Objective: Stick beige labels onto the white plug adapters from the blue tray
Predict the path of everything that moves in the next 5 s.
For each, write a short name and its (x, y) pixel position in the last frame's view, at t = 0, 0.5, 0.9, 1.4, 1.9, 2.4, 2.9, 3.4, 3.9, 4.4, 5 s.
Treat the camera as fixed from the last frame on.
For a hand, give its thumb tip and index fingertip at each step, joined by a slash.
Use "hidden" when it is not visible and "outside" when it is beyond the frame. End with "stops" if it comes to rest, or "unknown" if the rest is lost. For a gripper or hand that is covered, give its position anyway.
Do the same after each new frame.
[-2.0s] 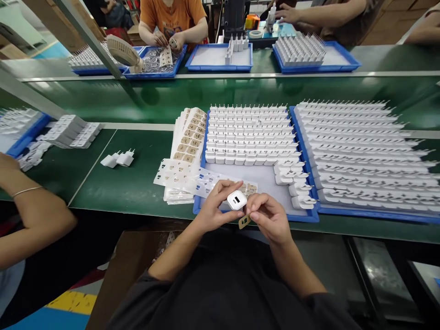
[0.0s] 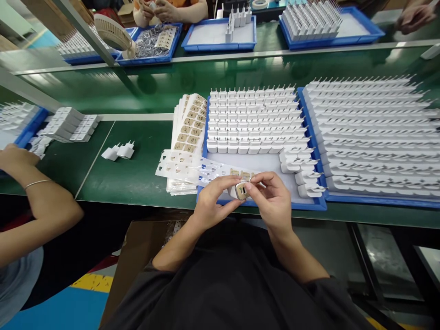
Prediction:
white plug adapter: (239, 191) (236, 188) (240, 186) (239, 187) (241, 185) (232, 188) (198, 194) (201, 196) (204, 198) (205, 198) (175, 184)
beige label: (242, 191) (237, 188) (239, 191) (239, 192) (239, 187) (233, 190) (214, 194) (217, 195) (219, 196) (220, 196) (208, 225)
left hand: (244, 199)/(242, 182) (238, 196)/(233, 180) (243, 194)/(236, 188) (243, 194)/(238, 192) (241, 195)/(232, 187) (238, 195)/(231, 187) (218, 192)/(211, 192) (221, 194)/(215, 195) (223, 195)/(216, 195) (222, 196)/(218, 196) (198, 185)/(179, 170)
right hand: (247, 182)/(251, 182) (241, 187)/(241, 177) (239, 186)/(243, 183) (242, 186)/(243, 184) (234, 194)/(240, 180) (239, 185)/(234, 183) (216, 190)/(217, 183) (220, 187)/(221, 185) (221, 187)/(223, 185) (222, 187)/(222, 187) (211, 219)/(205, 222)

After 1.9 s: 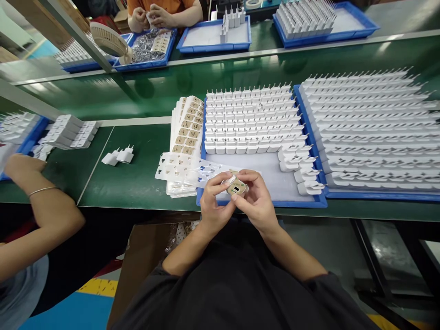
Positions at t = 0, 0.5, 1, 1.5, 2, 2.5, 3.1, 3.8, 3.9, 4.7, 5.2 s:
white plug adapter: (236, 186) (229, 189) (201, 194) (204, 196) (207, 198) (207, 198) (176, 186) (120, 154) (116, 150) (112, 148) (112, 148)
beige label: (237, 188) (231, 191) (212, 196) (216, 196) (217, 197) (218, 197) (208, 226) hidden hidden hidden hidden
left hand: (240, 195)/(230, 188) (237, 195)/(229, 188) (216, 194)/(209, 194) (220, 196)/(213, 197) (221, 196)/(215, 197) (221, 197)/(216, 197) (196, 187)/(177, 173) (131, 158)/(121, 152) (126, 156)/(114, 150) (227, 170)/(230, 167) (226, 170)/(228, 172)
right hand: (233, 195)/(237, 181) (237, 186)/(232, 184) (214, 192)/(215, 185) (218, 188)/(219, 187) (219, 189)/(221, 186) (220, 188)/(220, 188) (210, 221)/(205, 224) (198, 234)/(191, 235) (202, 238)/(193, 237) (239, 177)/(231, 170) (238, 176)/(228, 173)

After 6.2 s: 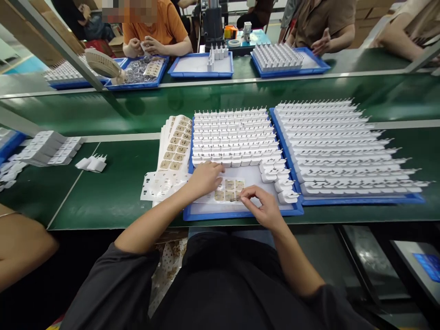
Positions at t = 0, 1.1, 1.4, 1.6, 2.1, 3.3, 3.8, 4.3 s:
white plug adapter: (267, 177) (252, 179) (231, 195) (224, 196) hidden (220, 195) stops
beige label: (240, 197) (253, 209) (238, 210) (229, 212) (229, 195) (225, 196) (225, 196) (221, 195)
left hand: (221, 177)/(225, 174) (250, 188)/(249, 175) (231, 207)/(227, 188) (230, 208)/(223, 187) (228, 203)/(227, 188) (226, 205)/(222, 186) stops
right hand: (243, 196)/(242, 199) (260, 205)/(260, 206) (246, 205)/(247, 203) (236, 204)/(238, 204) (233, 187)/(235, 186) (231, 187)/(233, 188) (230, 188)/(232, 188) (225, 191)/(230, 184)

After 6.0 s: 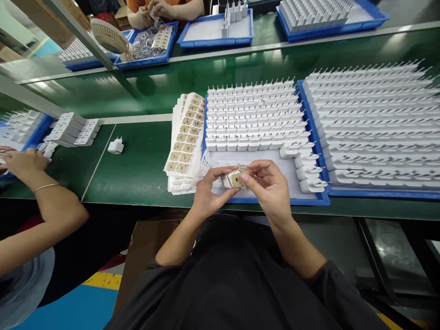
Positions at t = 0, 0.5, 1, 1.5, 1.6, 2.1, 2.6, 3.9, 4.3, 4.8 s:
beige label: (236, 180) (237, 180) (236, 180) (235, 180) (235, 180) (234, 181) (235, 181) (238, 182) (236, 190) (234, 183)
left hand: (240, 189)/(231, 172) (240, 189)/(231, 172) (240, 189)/(231, 173) (239, 189)/(232, 172) (239, 190)/(232, 173) (238, 190)/(232, 173) (237, 191)/(232, 174) (239, 192)/(231, 184) (240, 192)/(233, 191) (239, 192)/(224, 182)
right hand: (241, 176)/(248, 168) (241, 175)/(248, 169) (239, 175)/(246, 168) (238, 175)/(244, 167) (238, 175)/(244, 167) (237, 176)/(243, 167) (238, 177)/(242, 167) (232, 183)/(240, 176) (239, 180)/(241, 179) (232, 190)/(236, 175)

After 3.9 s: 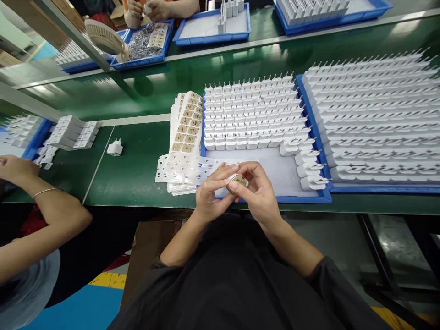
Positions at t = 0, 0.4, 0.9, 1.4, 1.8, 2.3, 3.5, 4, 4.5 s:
white plug adapter: (235, 182) (235, 185) (232, 182) (233, 186) (214, 176) (124, 158) (118, 147) stops
beige label: (236, 182) (235, 190) (233, 183) (234, 189) (219, 203) hidden hidden hidden hidden
partly used label backing strip: (201, 170) (201, 170) (201, 170) (201, 170) (201, 170) (201, 170) (207, 179) (206, 181) (207, 175)
left hand: (238, 192)/(229, 184) (240, 192)/(232, 191) (239, 192)/(223, 182) (241, 197)/(227, 187) (223, 184)/(207, 175) (132, 156)/(119, 154) (222, 171)/(220, 166) (224, 169)/(226, 165) (224, 169)/(227, 163)
right hand: (230, 183)/(239, 176) (237, 180)/(239, 178) (231, 190)/(235, 174) (237, 179)/(236, 181) (226, 211)/(221, 213) (190, 233)/(182, 230) (230, 181)/(225, 177) (231, 178)/(226, 175) (238, 177)/(235, 180)

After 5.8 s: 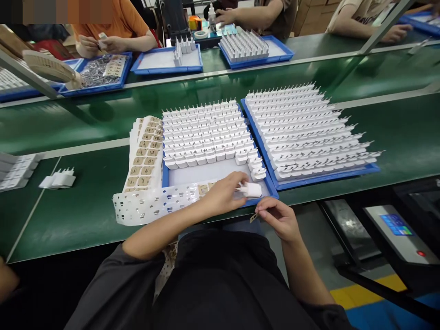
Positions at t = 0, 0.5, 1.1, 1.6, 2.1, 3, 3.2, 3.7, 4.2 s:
white plug adapter: (252, 190) (207, 205) (199, 206) (200, 209) (198, 208) (196, 210) stops
beige label: (254, 217) (210, 228) (203, 233) (201, 237) (203, 223) (199, 209) stops
left hand: (245, 200)/(248, 186) (211, 218)/(206, 198) (201, 221)/(202, 197) (196, 213)/(206, 194) (204, 225)/(197, 202) (207, 223)/(196, 201) stops
right hand: (261, 212)/(259, 212) (216, 218)/(214, 220) (208, 222)/(207, 223) (206, 225)/(205, 227) (206, 212)/(207, 210) (203, 200)/(206, 193) (203, 200)/(206, 194) (202, 200)/(204, 194) (199, 202)/(202, 193)

